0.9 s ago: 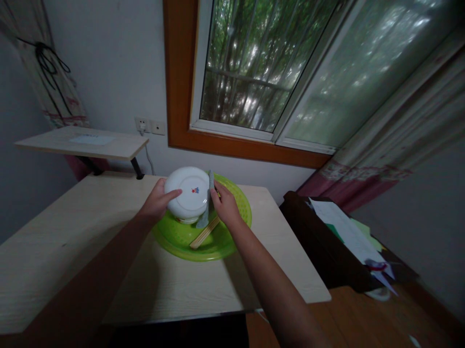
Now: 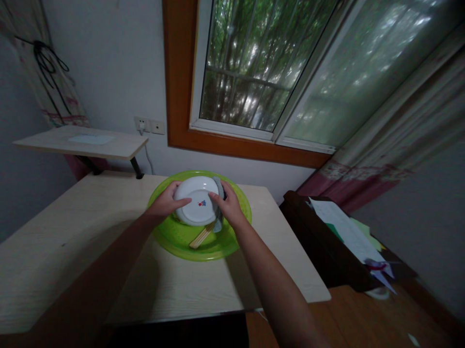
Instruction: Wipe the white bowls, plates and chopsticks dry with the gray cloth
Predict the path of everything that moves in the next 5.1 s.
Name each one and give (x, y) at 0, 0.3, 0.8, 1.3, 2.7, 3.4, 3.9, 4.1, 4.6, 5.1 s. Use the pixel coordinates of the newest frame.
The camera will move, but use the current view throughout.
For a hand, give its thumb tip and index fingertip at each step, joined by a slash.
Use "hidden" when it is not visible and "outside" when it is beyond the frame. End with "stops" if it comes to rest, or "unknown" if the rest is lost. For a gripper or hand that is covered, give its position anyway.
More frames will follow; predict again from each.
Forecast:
small white plate with flower motif: (197, 200) (197, 201) (195, 195) (191, 193) (186, 191) (185, 189) (189, 192) (188, 192) (190, 193) (195, 193)
gray cloth: (219, 205) (219, 201) (216, 205) (214, 194) (199, 188) (201, 186) (194, 192) (199, 197) (208, 205) (212, 205)
left hand: (191, 200)/(186, 186) (191, 200)/(186, 186) (186, 194)/(180, 183) (181, 190)/(174, 184) (176, 183)/(172, 182) (173, 182)/(170, 182) (177, 185)/(174, 184) (177, 185)/(174, 183) (178, 188)/(175, 184) (182, 190)/(178, 185)
right hand: (211, 193)/(213, 181) (210, 194)/(215, 178) (222, 185)/(219, 183) (219, 187)/(216, 183) (200, 205)/(192, 198) (201, 200)/(197, 189) (195, 207)/(189, 190) (199, 201)/(200, 181) (212, 189)/(215, 176) (219, 186)/(215, 179)

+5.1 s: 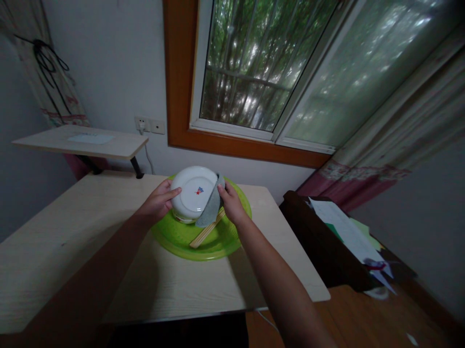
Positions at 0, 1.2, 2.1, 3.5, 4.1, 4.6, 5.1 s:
small white plate with flower motif: (195, 192) (200, 208) (198, 197) (197, 202) (196, 197) (195, 197) (190, 190)
gray cloth: (211, 205) (211, 206) (213, 203) (197, 183) (211, 203) stops
left hand: (182, 190)/(178, 185) (197, 212)/(195, 196) (190, 199)/(184, 187) (194, 204)/(187, 193) (193, 201)/(184, 189) (191, 199)/(184, 187) (181, 187)/(175, 181)
right hand: (219, 185)/(215, 178) (219, 185)/(215, 185) (226, 181)/(218, 186) (198, 202)/(194, 182) (217, 187)/(213, 176) (212, 189)/(210, 175) (218, 187)/(216, 177)

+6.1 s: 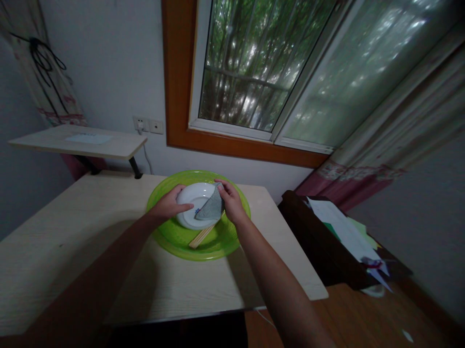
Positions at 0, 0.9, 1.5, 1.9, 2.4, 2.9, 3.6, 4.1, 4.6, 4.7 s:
gray cloth: (211, 206) (205, 210) (201, 207) (209, 214) (196, 200) (206, 212) (207, 214) (202, 206) (215, 221) (214, 221)
left hand: (194, 205)/(190, 191) (190, 214)/(193, 196) stops
right hand: (219, 187)/(216, 181) (209, 192)/(208, 185) (201, 197)/(197, 192) (217, 203)/(212, 194) (199, 202)/(193, 189) (209, 205)/(208, 190) (213, 203)/(213, 193) (197, 212)/(204, 189) (217, 218)/(215, 204) (217, 217)/(215, 206)

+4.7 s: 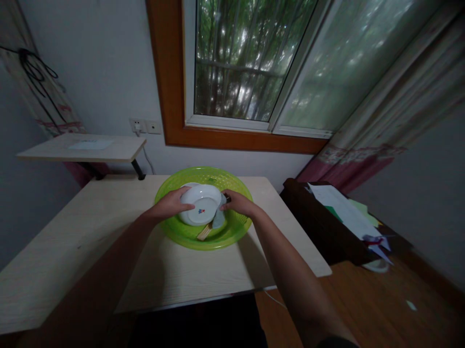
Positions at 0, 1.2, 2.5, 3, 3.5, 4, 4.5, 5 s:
small white plate with flower motif: (201, 204) (200, 202) (199, 195) (202, 193) (202, 201) (199, 202) (198, 195) (203, 197)
gray cloth: (219, 214) (202, 195) (208, 200) (220, 200) (219, 204) (198, 186) (211, 203) (213, 197)
left hand: (194, 207)/(196, 190) (199, 199)/(194, 191) (196, 197)/(190, 188) (194, 195)/(188, 184) (195, 204)/(193, 191) (195, 203)/(190, 192) (191, 196)/(188, 185) (193, 200)/(188, 187)
right hand: (221, 210)/(219, 199) (206, 195)/(199, 180) (217, 185)/(215, 177) (225, 186)/(222, 183) (219, 189)/(216, 185) (203, 192)/(195, 180) (216, 194)/(217, 181) (223, 189)/(220, 187)

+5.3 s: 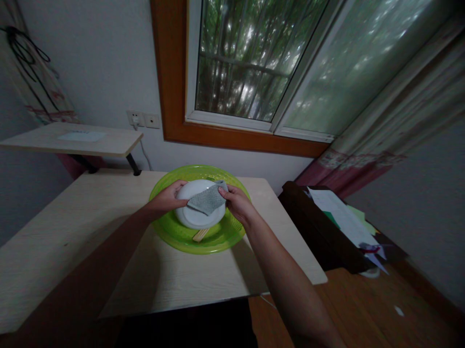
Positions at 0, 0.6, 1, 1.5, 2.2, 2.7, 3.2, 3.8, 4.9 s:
small white plate with flower motif: (201, 204) (198, 202) (198, 201) (199, 206) (194, 196) (191, 191) (191, 194) (189, 191) (193, 194)
gray cloth: (209, 199) (209, 192) (207, 195) (200, 199) (210, 196) (209, 194) (199, 191) (207, 195) (209, 189)
left hand: (192, 203)/(190, 187) (192, 204)/(187, 190) (189, 203)/(185, 190) (191, 207)/(188, 193) (185, 195)/(180, 184) (184, 192)/(181, 177) stops
right hand: (219, 190)/(215, 190) (220, 184)/(223, 178) (214, 185)/(213, 181) (200, 186)/(199, 183) (219, 185)/(216, 185) (217, 184)/(218, 181) (201, 181)/(195, 174) (213, 188)/(213, 183) (214, 188)/(216, 188)

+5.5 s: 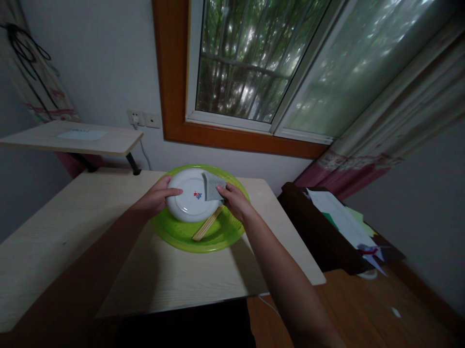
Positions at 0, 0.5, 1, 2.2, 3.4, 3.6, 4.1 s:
gray cloth: (214, 188) (215, 184) (209, 198) (205, 186) (204, 192) (200, 189) (203, 193)
left hand: (183, 192)/(181, 180) (183, 192)/(179, 181) (181, 189)/(179, 178) (181, 185)/(178, 177) stops
right hand: (217, 188)/(214, 187) (219, 183)/(214, 189) (213, 199)/(212, 189) (201, 208)/(196, 199) (206, 205)/(200, 196) (198, 205)/(189, 197) (205, 202)/(199, 193)

